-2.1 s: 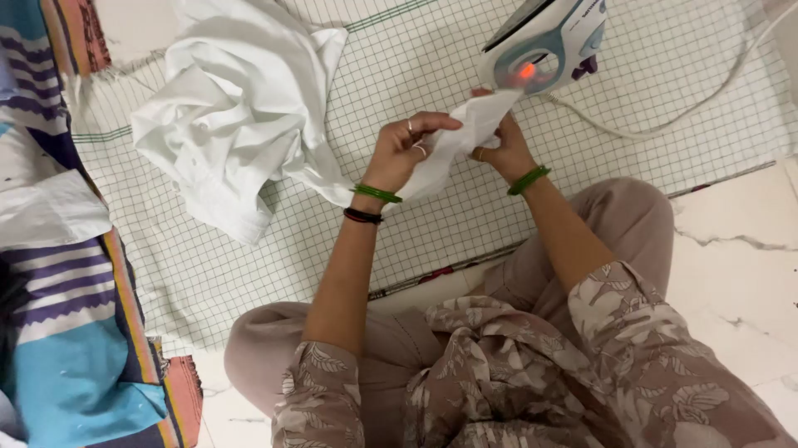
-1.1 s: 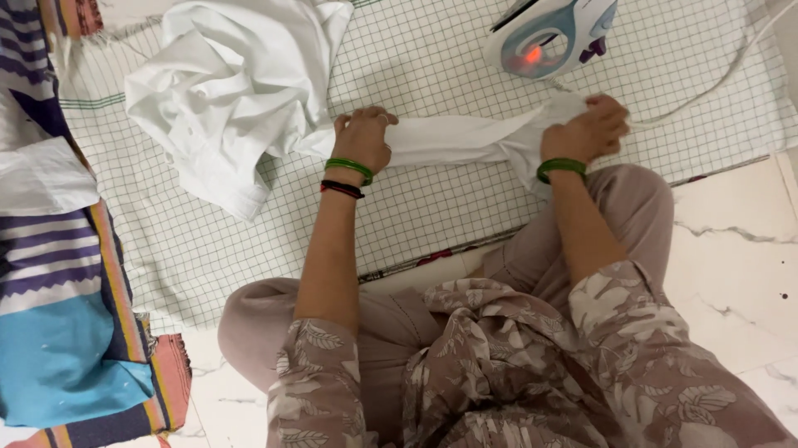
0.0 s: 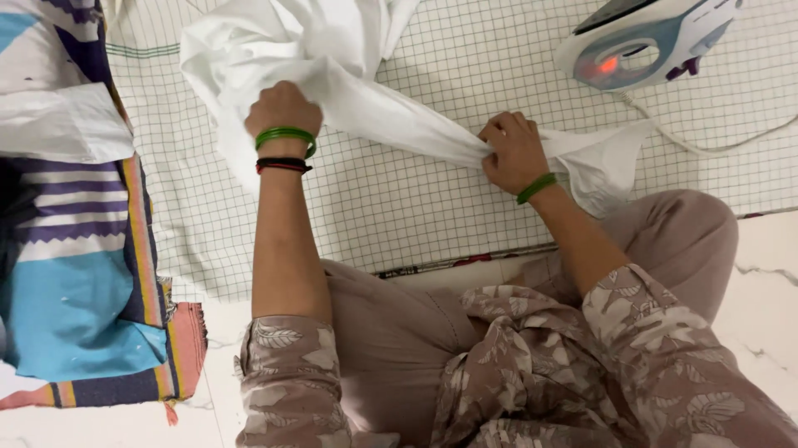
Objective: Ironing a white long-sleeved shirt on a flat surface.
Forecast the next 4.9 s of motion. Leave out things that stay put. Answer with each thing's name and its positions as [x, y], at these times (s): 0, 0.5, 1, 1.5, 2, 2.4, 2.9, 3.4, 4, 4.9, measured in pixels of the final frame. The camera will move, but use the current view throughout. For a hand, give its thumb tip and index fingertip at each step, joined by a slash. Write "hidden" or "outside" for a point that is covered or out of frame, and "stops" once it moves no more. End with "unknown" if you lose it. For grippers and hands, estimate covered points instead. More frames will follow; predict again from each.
white long-sleeved shirt: [318, 68] [315, 76] [315, 78] [316, 82] [316, 85] [311, 84] [318, 83] [318, 88] [322, 90] [315, 91]
left hand: [307, 111]/[295, 109] [361, 129]/[338, 133] [383, 114]/[393, 108] [377, 107]/[385, 91] [356, 76]/[334, 56] [356, 86]/[344, 60] [363, 79]/[360, 54] [431, 131]/[435, 96] [476, 161]/[460, 104] [425, 126]/[388, 86]
right hand: [495, 155]/[483, 139] [459, 222]/[445, 218] [451, 173]/[461, 162] [474, 178]/[486, 166] [605, 119]/[604, 81] [586, 113]/[585, 111] [584, 180]/[580, 172] [548, 125]/[556, 114] [490, 144]/[476, 117] [447, 128]/[451, 99]

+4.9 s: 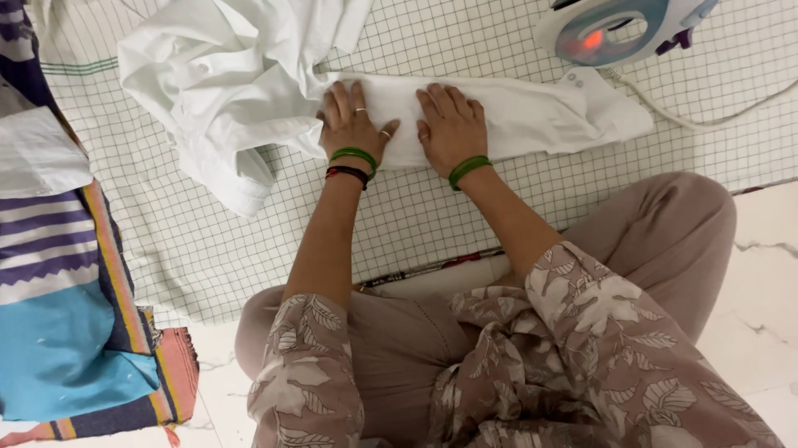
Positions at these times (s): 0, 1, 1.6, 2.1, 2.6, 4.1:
left hand: [399, 123]/[354, 82] [419, 133]/[392, 82] [436, 136]/[412, 83] [435, 134]/[413, 80] [435, 138]/[414, 83] [412, 126]/[423, 100]
right hand: [420, 124]/[422, 93] [450, 116]/[436, 85] [486, 80]/[489, 79] [506, 81]/[519, 72] [542, 74]/[542, 61] [445, 149]/[443, 132]

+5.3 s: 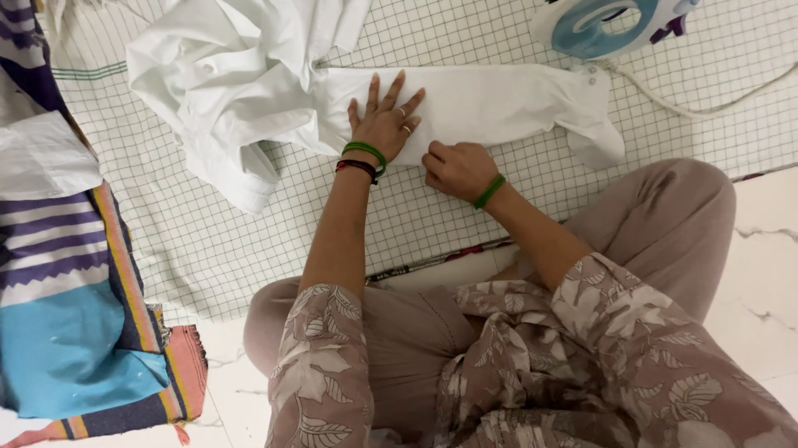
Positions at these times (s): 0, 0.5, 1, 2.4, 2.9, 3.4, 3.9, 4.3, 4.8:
left hand: [418, 120]/[422, 94] [426, 170]/[419, 88] [397, 167]/[344, 81] [280, 183]/[282, 148] [273, 166]/[277, 164] [291, 191]/[294, 181] [286, 168]/[280, 171] [288, 161]/[271, 146] [285, 167]/[268, 172]
right hand: [429, 170]/[434, 163] [426, 147]/[427, 140] [432, 116]/[458, 71] [317, 179]/[296, 146] [315, 165]/[298, 123] [315, 202]/[294, 157] [325, 162]/[298, 152] [336, 146]/[300, 151] [313, 193]/[293, 158]

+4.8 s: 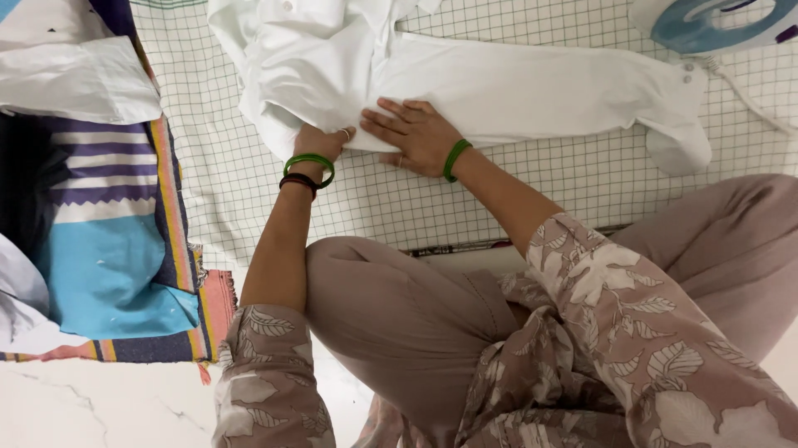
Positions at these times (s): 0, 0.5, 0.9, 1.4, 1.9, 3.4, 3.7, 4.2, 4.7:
white long-sleeved shirt: [353, 55] [354, 55] [348, 52] [350, 51] [348, 53] [342, 53] [342, 42] [344, 46] [346, 56]
left hand: [351, 131]/[334, 134] [358, 145]/[351, 137] [363, 144]/[353, 138] [346, 124]/[344, 135] [348, 139]/[338, 152] [408, 131]/[388, 67] [410, 96]/[390, 45] [429, 117]/[411, 30] [406, 158]/[413, 37]
right hand: [378, 160]/[363, 122] [389, 155]/[363, 127] [389, 158]/[386, 127] [392, 139]/[389, 126] [399, 154]/[389, 144] [431, 106]/[420, 69] [415, 82]/[410, 34] [437, 134]/[429, 79] [435, 164]/[427, 135]

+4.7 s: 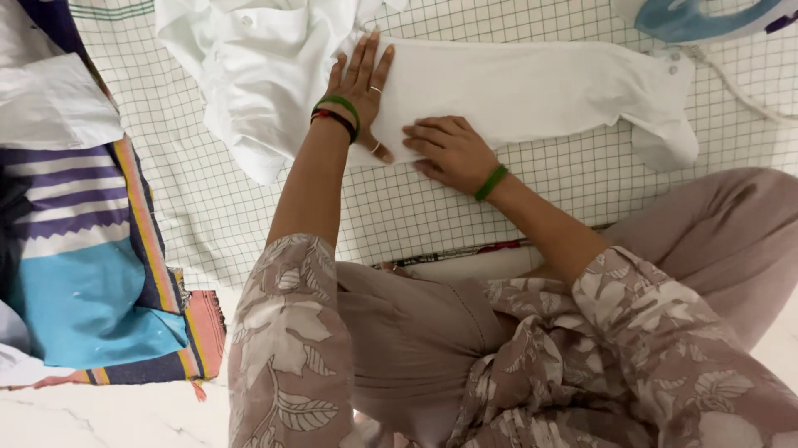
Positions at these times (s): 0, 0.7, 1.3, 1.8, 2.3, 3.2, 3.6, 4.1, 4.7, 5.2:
left hand: [386, 166]/[386, 42] [353, 144]/[391, 48] [403, 122]/[394, 44] [415, 106]/[385, 48] [424, 134]/[387, 57] [425, 150]/[393, 64] [423, 148]/[391, 67] [425, 148]/[393, 66] [425, 162]/[391, 64] [424, 160]/[389, 59]
right hand: [415, 171]/[405, 142] [373, 196]/[353, 172] [333, 228]/[331, 173] [437, 152]/[419, 129] [438, 163]/[423, 151] [431, 155]/[427, 149] [427, 157]/[426, 149] [428, 150]/[430, 147] [434, 167]/[432, 157] [436, 159]/[436, 148]

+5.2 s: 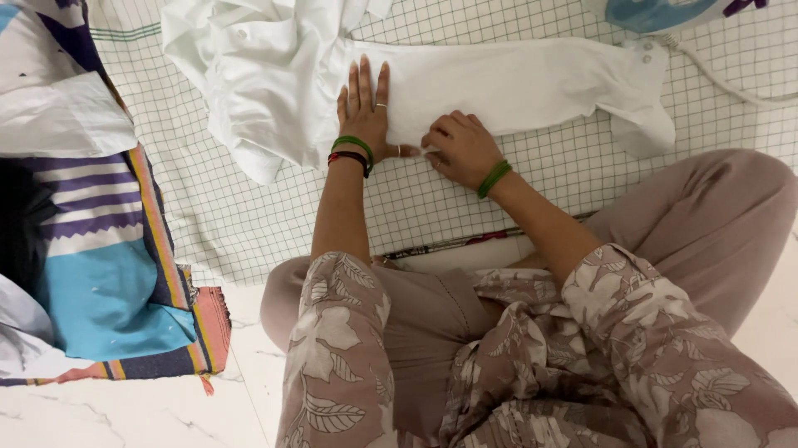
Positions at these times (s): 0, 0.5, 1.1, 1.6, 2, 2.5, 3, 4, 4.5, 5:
white long-sleeved shirt: [308, 65] [308, 63] [305, 52] [299, 58] [311, 42] [320, 48] [321, 47] [326, 48] [319, 54] [321, 53]
blue and white steam iron: [671, 10] [671, 10] [671, 10] [671, 10] [671, 10] [671, 10] [671, 10] outside outside outside
left hand: [418, 160]/[381, 63] [418, 137]/[382, 62] [416, 129]/[380, 58] [406, 78]/[396, 35] [396, 89]/[371, 49] [471, 85]/[437, 36] [506, 99]/[489, 47] stops
right hand: [429, 159]/[429, 148] [441, 147]/[444, 145] [446, 112]/[454, 68] [444, 83]/[456, 32] [416, 103]/[425, 49] [491, 93]/[493, 49] [641, 70]/[658, 65] [677, 17]/outside [636, 58]/[626, 57] [606, 90]/[622, 68]

